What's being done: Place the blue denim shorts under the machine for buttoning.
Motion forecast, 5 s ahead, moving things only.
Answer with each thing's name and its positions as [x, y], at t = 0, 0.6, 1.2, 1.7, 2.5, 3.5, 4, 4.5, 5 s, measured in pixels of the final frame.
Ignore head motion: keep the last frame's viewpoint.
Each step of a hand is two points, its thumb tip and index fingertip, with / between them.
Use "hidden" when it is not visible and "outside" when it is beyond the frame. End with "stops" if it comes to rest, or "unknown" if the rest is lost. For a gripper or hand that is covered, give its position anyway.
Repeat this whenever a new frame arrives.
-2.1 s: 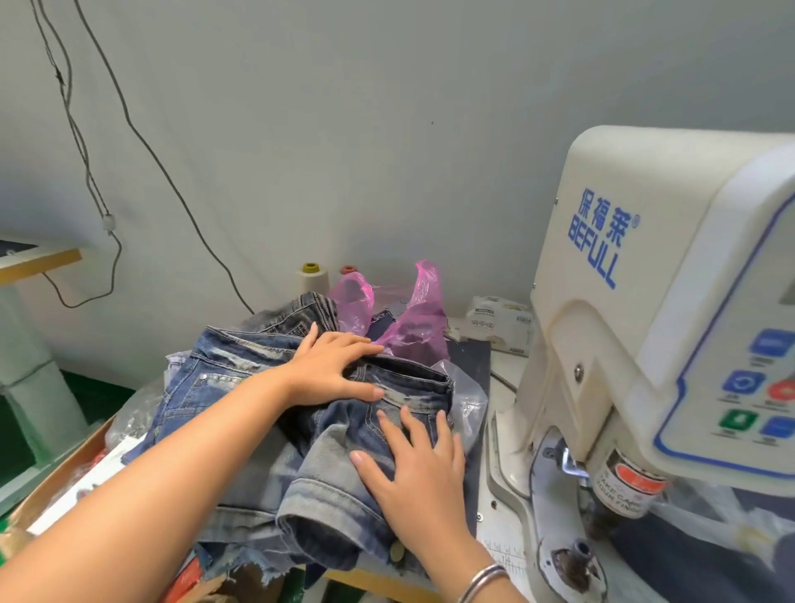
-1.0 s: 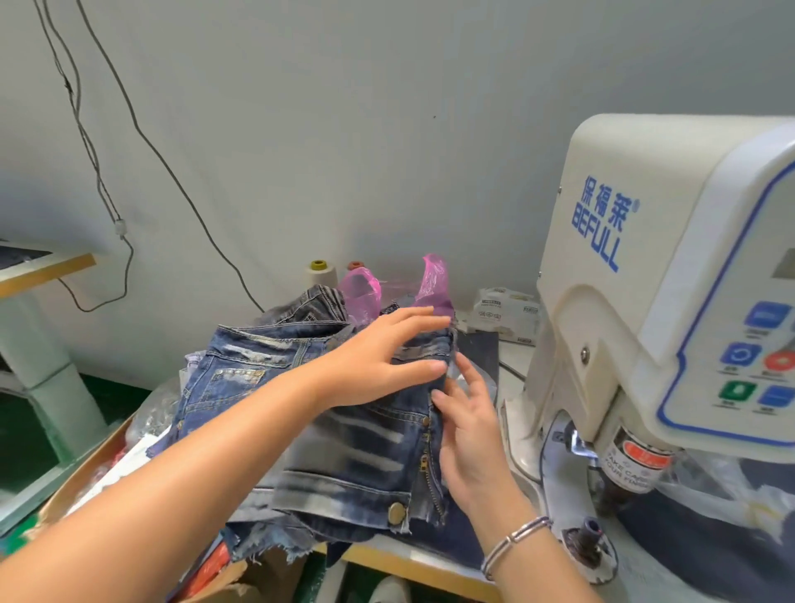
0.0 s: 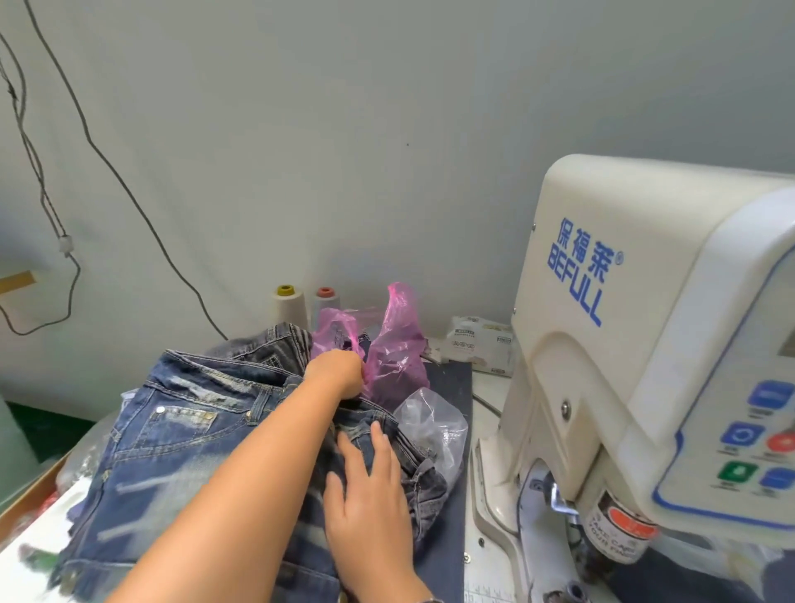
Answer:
navy fabric strip: hidden hidden [369, 225] [309, 414] [260, 421] stops
left hand: [347, 378]/[353, 373] [357, 349]/[345, 346] [345, 224]/[361, 211] [304, 378]/[297, 390] [402, 460]/[393, 459] [401, 466]/[392, 463] stops
right hand: [328, 474]/[333, 427] [328, 479]/[330, 432] [329, 473]/[334, 431] [368, 445]/[380, 399] [455, 451]/[446, 443] [435, 442]/[425, 439] [420, 464]/[421, 467] outside/[521, 591] outside/[550, 595]

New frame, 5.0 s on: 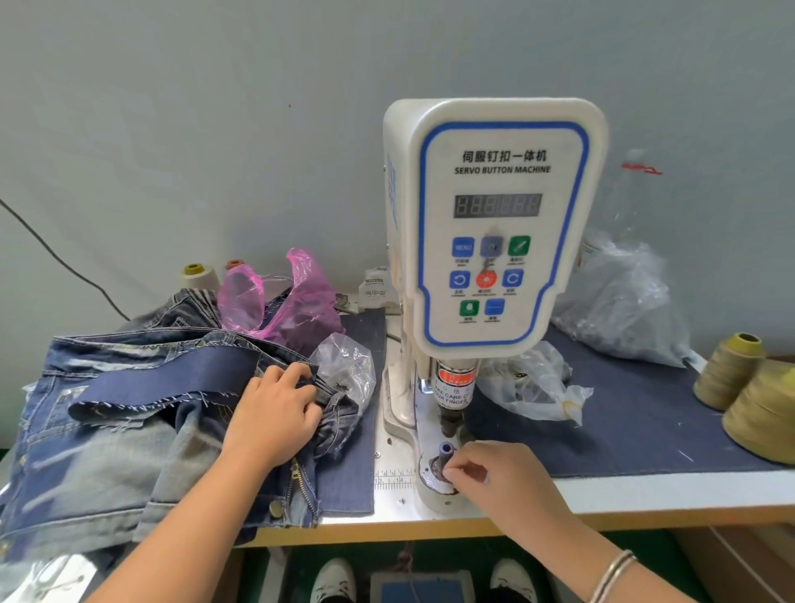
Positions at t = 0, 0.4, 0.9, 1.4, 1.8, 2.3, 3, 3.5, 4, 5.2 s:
left hand: [313, 398]/[309, 402] [314, 397]/[310, 401] [313, 397]/[309, 402] [315, 396]/[311, 399] [315, 395]/[310, 398] [315, 396]/[311, 400] [314, 396]/[310, 402] [383, 409]/[397, 403] [437, 430]/[453, 433] [453, 429]/[462, 435]
right hand: [438, 467]/[435, 460] [452, 461]/[455, 464] [450, 441]/[451, 443] [447, 441]/[446, 443] [444, 444]/[438, 435] [473, 432]/[459, 425] [524, 390]/[523, 398] [524, 392]/[522, 397] [522, 383]/[523, 401] [456, 443]/[446, 434]

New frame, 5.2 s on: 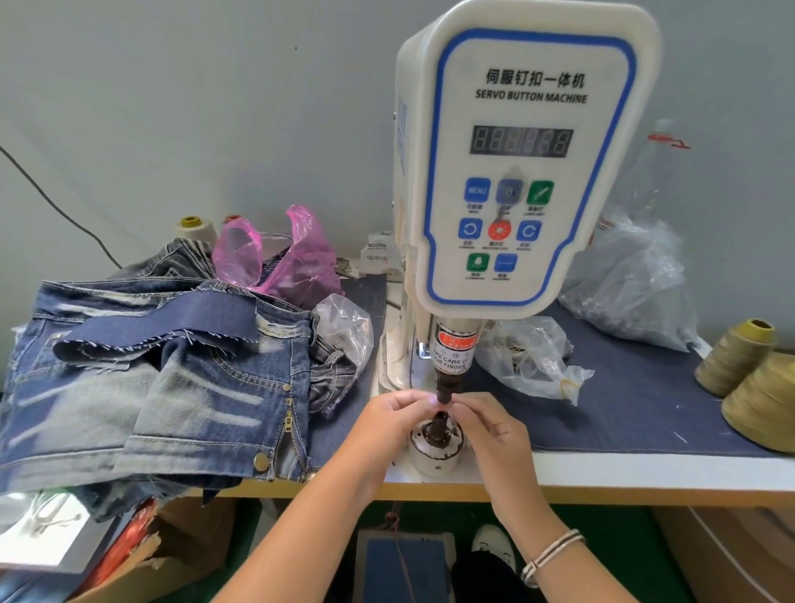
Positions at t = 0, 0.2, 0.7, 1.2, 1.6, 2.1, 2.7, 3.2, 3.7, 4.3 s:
navy fabric strip: [159, 323] [159, 323] [159, 323] [159, 323] [159, 323] [114, 336] [257, 335] [253, 357] [338, 395] [331, 435]
navy fabric strip: hidden hidden hidden hidden hidden hidden hidden hidden [206, 330] [276, 262]
left hand: [448, 396]/[456, 403] [447, 394]/[460, 397] [444, 399]/[459, 404] [434, 409]/[456, 401] [412, 406]/[433, 393] [253, 329]/[254, 288] [289, 322]/[285, 326] [225, 346]/[222, 351] [193, 346]/[201, 311] [284, 268]/[267, 229]
right hand: [450, 410]/[440, 401] [456, 414]/[445, 405] [461, 417]/[450, 413] [458, 420]/[447, 418] [454, 427]/[442, 426] [408, 472]/[390, 469] [284, 358]/[311, 288] [327, 333]/[320, 333] [365, 349]/[357, 357] [320, 396]/[313, 391]

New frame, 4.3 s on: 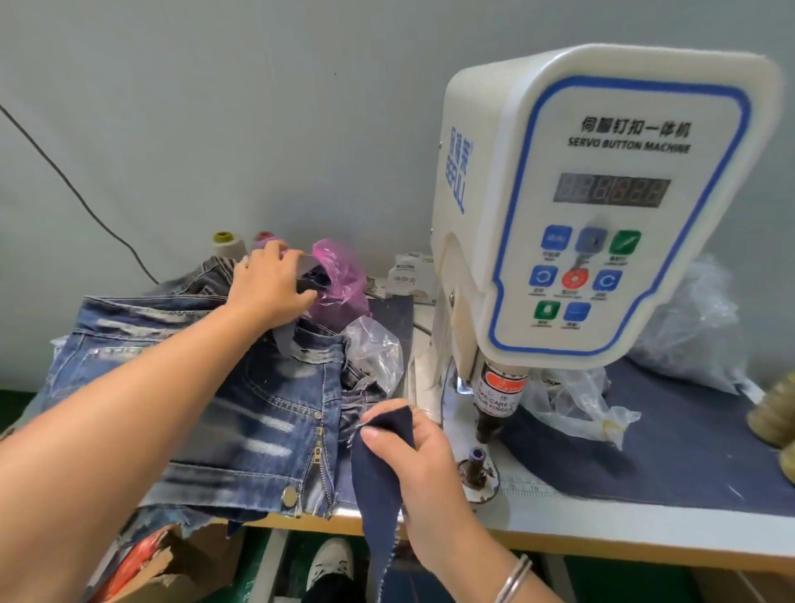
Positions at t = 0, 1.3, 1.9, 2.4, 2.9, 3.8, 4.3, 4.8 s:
blue denim shorts: [230, 416] [232, 391] [224, 312] [267, 340] [278, 402] [206, 452] [268, 430] [268, 431]
navy fabric strip: [376, 485] [286, 420] [304, 456] [307, 472] [314, 365] [274, 336] [261, 384] [254, 387]
navy fabric strip: [308, 283] [288, 282] stops
left hand: [316, 290]/[300, 250] [296, 402]/[318, 301] [202, 216]/[238, 209] [235, 368]/[245, 347] [264, 405]/[288, 339] [263, 323]/[303, 320] [225, 406]/[215, 402] [212, 415]/[191, 445]
right hand: [358, 434]/[352, 430] [324, 301]/[297, 310] [386, 371]/[349, 400] [281, 406]/[252, 417] [298, 313]/[272, 356] [291, 253]/[268, 266] [319, 305]/[317, 297] [314, 298]/[319, 297]

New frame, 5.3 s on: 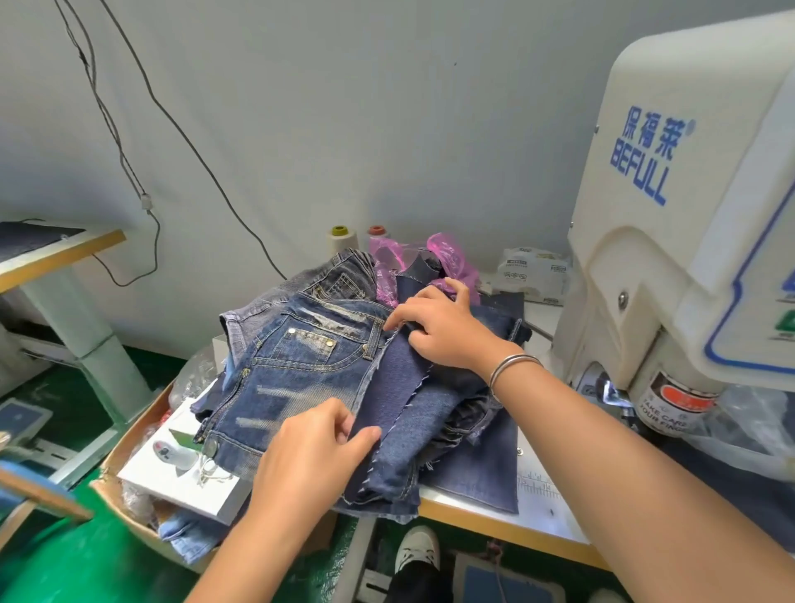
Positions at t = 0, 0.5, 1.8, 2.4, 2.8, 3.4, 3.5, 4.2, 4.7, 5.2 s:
blue denim shorts: [416, 416] [412, 433] [426, 489] [431, 471] [449, 458] outside [574, 601] [548, 561] [572, 566] [565, 568]
navy fabric strip: [394, 383] [405, 395] [531, 471] [538, 454] [545, 539] [625, 498] [593, 490] [561, 461] [585, 473] [577, 473]
left hand: [379, 419]/[340, 438] [378, 433]/[377, 429] [434, 434]/[417, 443] [438, 418]/[433, 420] [422, 523]/[423, 512] [449, 465]/[453, 407] [473, 467]/[473, 431] [445, 442]/[449, 428] [582, 444]/[571, 471] [568, 450]/[534, 474]
right hand: [414, 327]/[383, 328] [426, 339]/[415, 335] [659, 517]/[609, 480] [641, 479]/[654, 471] [699, 535]/[718, 530] outside [736, 517]/[766, 504] [659, 469]/[674, 454] [643, 464]/[667, 452] [637, 460]/[659, 450]

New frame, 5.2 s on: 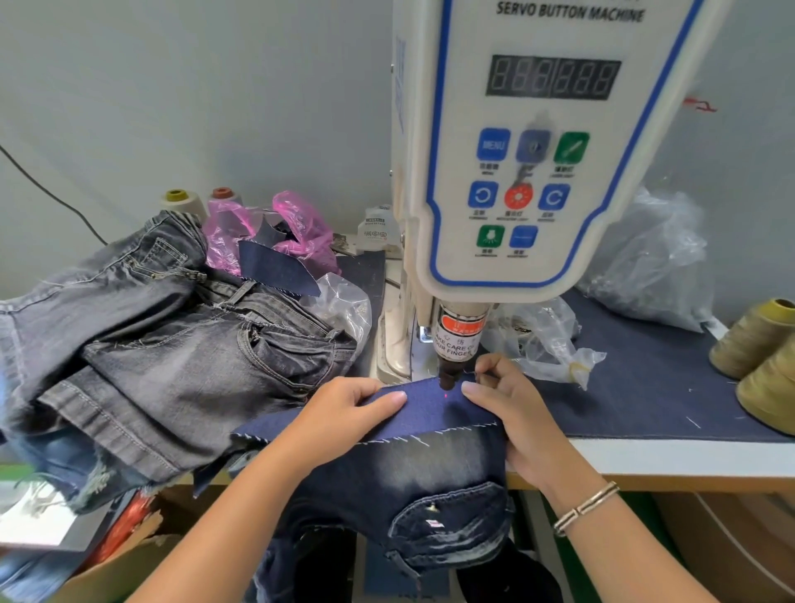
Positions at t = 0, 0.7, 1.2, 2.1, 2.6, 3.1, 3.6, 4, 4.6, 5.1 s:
blue denim shorts: [397, 497] [389, 494] [390, 494] [391, 493] [391, 493] [391, 493] [384, 505] [354, 513] [235, 385] [266, 424]
navy fabric strip: [410, 410] [407, 406] [408, 405] [406, 405] [405, 405] [406, 407] [404, 427] [368, 433] [199, 217] [166, 298]
left hand: [402, 392]/[371, 420] [398, 389]/[385, 408] [400, 398]/[400, 408] [396, 396]/[401, 405] [398, 395]/[398, 406] [399, 398]/[397, 410] [421, 437]/[393, 449] [349, 453]/[337, 443] [204, 226]/[196, 224] [281, 281]/[277, 251]
right hand: [460, 388]/[474, 376] [463, 394]/[476, 379] [465, 397]/[478, 378] [468, 398]/[479, 374] [466, 394]/[479, 371] [465, 396]/[481, 378] [447, 436]/[455, 420] [465, 427]/[450, 409] [525, 343]/[521, 348] [525, 349]/[526, 347]

